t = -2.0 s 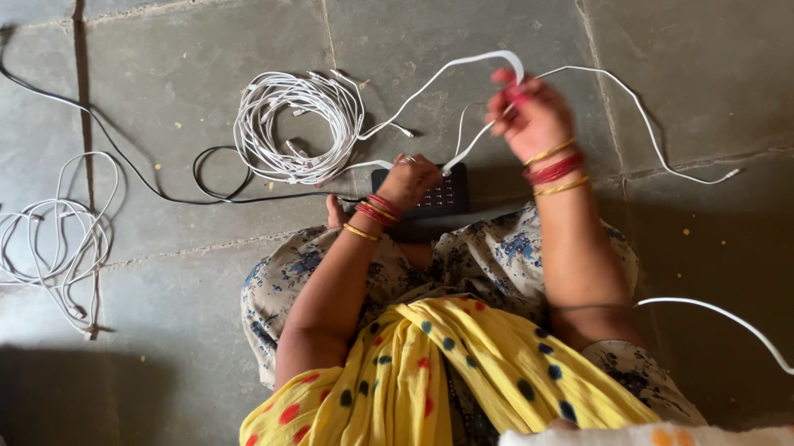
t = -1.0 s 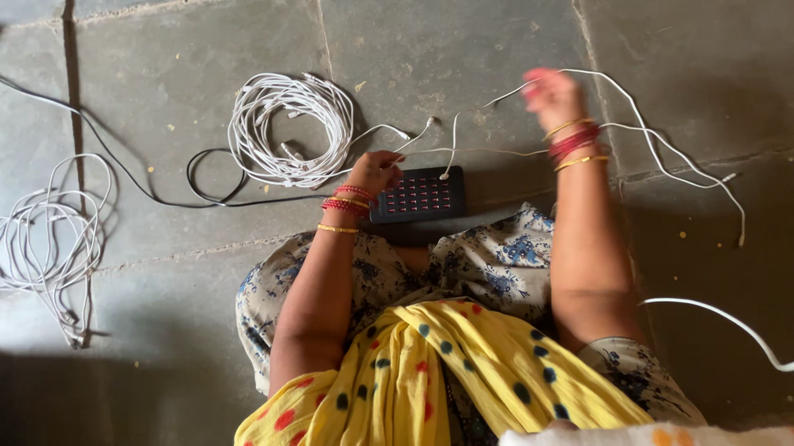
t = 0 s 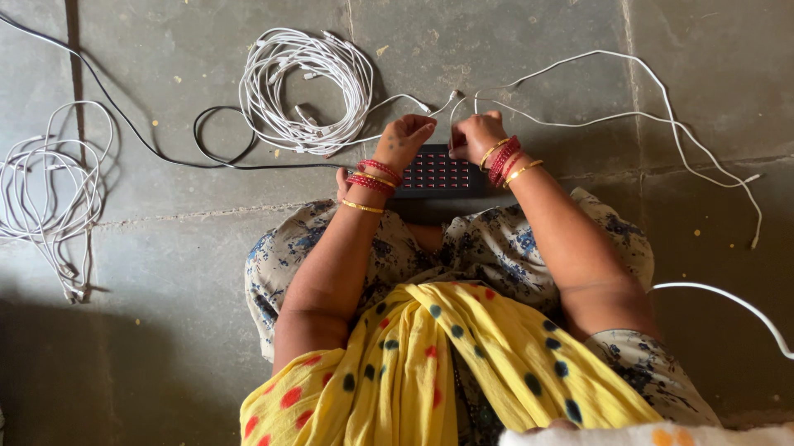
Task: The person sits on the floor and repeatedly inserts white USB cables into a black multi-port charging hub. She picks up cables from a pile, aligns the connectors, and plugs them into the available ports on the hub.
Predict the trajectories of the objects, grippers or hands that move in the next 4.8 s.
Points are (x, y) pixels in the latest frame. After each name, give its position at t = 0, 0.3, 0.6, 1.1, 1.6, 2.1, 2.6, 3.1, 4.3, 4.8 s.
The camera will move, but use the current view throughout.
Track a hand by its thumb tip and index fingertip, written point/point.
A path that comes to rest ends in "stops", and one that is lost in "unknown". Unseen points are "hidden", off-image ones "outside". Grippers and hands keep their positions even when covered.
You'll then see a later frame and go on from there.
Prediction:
white USB cable: (620, 55) (620, 55) (620, 55) (620, 55) (620, 55) (620, 55) (639, 61) (641, 56) (654, 65) (654, 65)
white USB cable: (608, 118) (607, 120) (607, 120) (607, 116) (640, 113) (640, 77) (647, 83) (651, 88) (678, 144) (678, 144)
white USB cable: hidden hidden hidden hidden hidden hidden hidden hidden (401, 114) (431, 74)
left hand: (430, 125)/(433, 123) (423, 170)/(418, 134) (411, 198)/(418, 139) (411, 197)/(419, 138) (410, 195)/(418, 139) (409, 199)/(419, 141) (407, 199)/(417, 142) (407, 198)/(416, 142) (431, 120)/(437, 110) (296, 88)/(295, 78)
right hand: (453, 155)/(456, 147) (458, 156)/(462, 149) (458, 156)/(463, 149) (455, 158)/(459, 151) (444, 155)/(450, 131) (595, 58)/(596, 71) (496, 109)/(499, 88) (535, 154)/(543, 147) (453, 142)/(449, 109) (533, 79)/(527, 76)

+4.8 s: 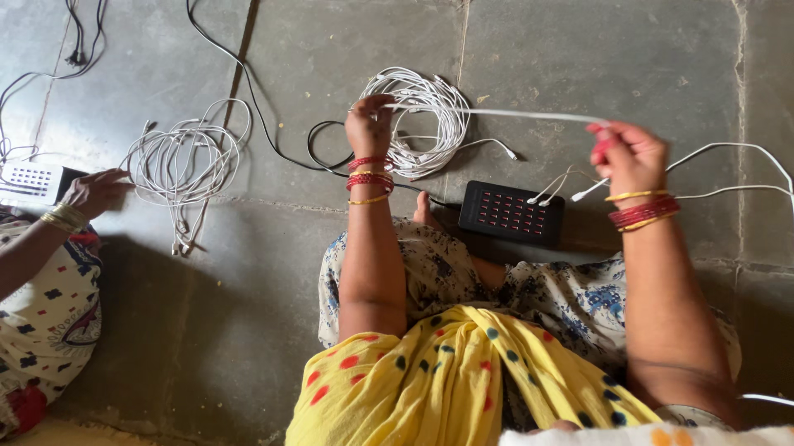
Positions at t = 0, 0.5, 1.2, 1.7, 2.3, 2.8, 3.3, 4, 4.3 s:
white USB cable: (509, 113) (528, 106) (487, 82) (515, 88) (608, 172) (587, 163) (627, 137) (621, 158) (772, 180)
left hand: (387, 108)/(389, 99) (327, 93)/(339, 85) (323, 91)/(327, 73) (379, 88)/(389, 78) (481, 148)/(488, 133) (473, 161)/(465, 161) (481, 153)/(489, 155) (488, 150)/(498, 149) (504, 173)/(516, 163)
right hand: (604, 130)/(599, 127) (668, 118)/(667, 118) (634, 120)/(624, 118) (609, 120)/(597, 119) (642, 126)/(640, 112) (594, 161)/(594, 160) (755, 126)/(750, 123) (632, 176)/(636, 176) (739, 157)/outside

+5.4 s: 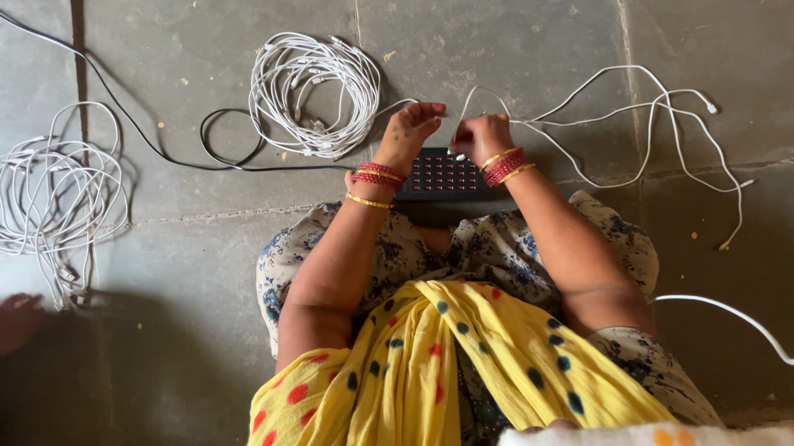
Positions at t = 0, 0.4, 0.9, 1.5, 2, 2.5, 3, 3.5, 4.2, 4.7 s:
white USB cable: (620, 67) (620, 67) (620, 67) (620, 67) (620, 67) (654, 76) (648, 70) stops
white USB cable: (614, 113) (614, 113) (614, 113) (614, 113) (614, 113) (661, 110) (654, 108) (652, 109) (658, 110) (648, 114)
white USB cable: (595, 186) (597, 184) (598, 186) (604, 185) (626, 184) (657, 173) (656, 198) (665, 197) (668, 202) (661, 199)
white USB cable: hidden hidden hidden hidden hidden hidden hidden hidden (332, 116) (322, 42)
left hand: (438, 122)/(442, 109) (440, 126)/(443, 118) (438, 131)/(437, 121) (419, 165)/(418, 154) (419, 164)/(419, 149) (415, 167)/(416, 152) (355, 113)/(354, 102) (338, 128)/(339, 125) (348, 131)/(349, 136) (301, 62)/(300, 63)
right hand: (451, 148)/(458, 142) (448, 150)/(457, 145) (450, 153)/(459, 149) (449, 161)/(455, 154) (440, 145)/(460, 132) (638, 60)/(613, 62) (603, 72)/(608, 76) (605, 63)/(606, 63) (596, 66)/(598, 67) (571, 58)/(575, 55)

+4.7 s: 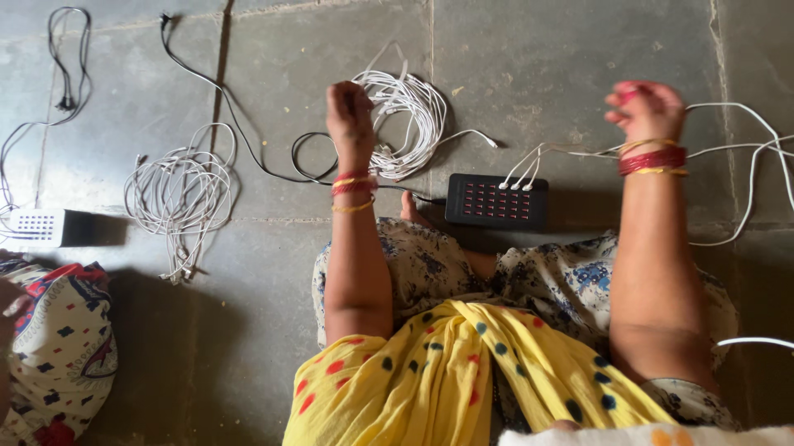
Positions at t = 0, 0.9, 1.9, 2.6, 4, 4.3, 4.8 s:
white USB cable: (378, 74) (460, 182) (579, 136) (659, 168) (658, 159) (658, 159) (666, 163)
left hand: (359, 91)/(358, 92) (527, 195)/(540, 173) (367, 126)/(373, 113) (463, 153)/(470, 134) (469, 163)/(470, 154) (468, 167)/(469, 158) (400, 128)/(399, 122)
right hand: (625, 89)/(629, 86) (595, 97)/(594, 75) outside (503, 169)/(499, 166) (488, 177)/(492, 176) (486, 181)/(490, 178) (488, 184)/(492, 181)

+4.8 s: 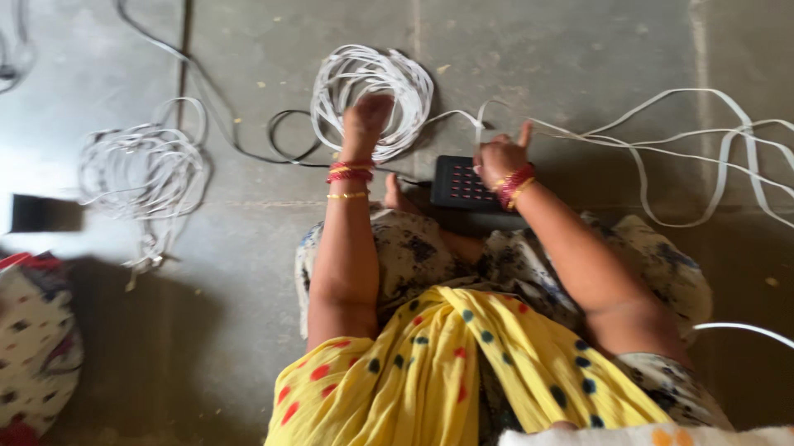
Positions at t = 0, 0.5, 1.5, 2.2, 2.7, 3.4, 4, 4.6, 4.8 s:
white USB cable: hidden (372, 114) (418, 101) (393, 128) (419, 88) (670, 57) (593, 147) (615, 159) (616, 161)
left hand: (388, 106)/(387, 99) (379, 120)/(379, 122) (400, 114)/(401, 111) (398, 137)/(400, 131) (374, 126)/(367, 123) (346, 127)/(339, 129) (458, 151)/(461, 136) (468, 137)/(473, 122) (462, 144)/(463, 127)
right hand: (477, 167)/(480, 164) (571, 76)/(579, 72) (473, 138)/(474, 109) (459, 157)/(454, 153) (484, 132)/(479, 133) outside (589, 103)/(591, 88) (443, 175)/(448, 175) (462, 151)/(467, 152)

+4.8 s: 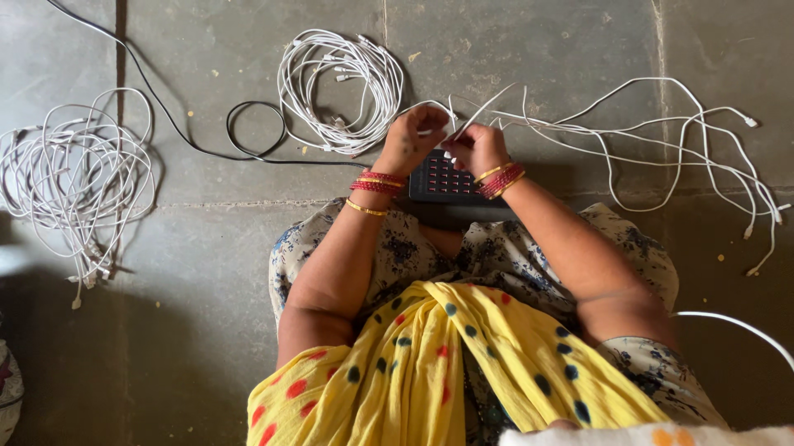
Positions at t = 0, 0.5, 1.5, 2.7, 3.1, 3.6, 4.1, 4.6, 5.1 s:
left hand: (444, 138)/(445, 120) (441, 155)/(439, 143) (420, 152)/(426, 146) (439, 162)/(440, 142) (446, 156)/(447, 149) (423, 160)/(432, 147) (423, 157)/(432, 146) stops
right hand: (444, 145)/(449, 146) (447, 148)/(450, 146) (449, 155)/(452, 153) (451, 145)/(450, 140) (457, 149)/(456, 146) stops

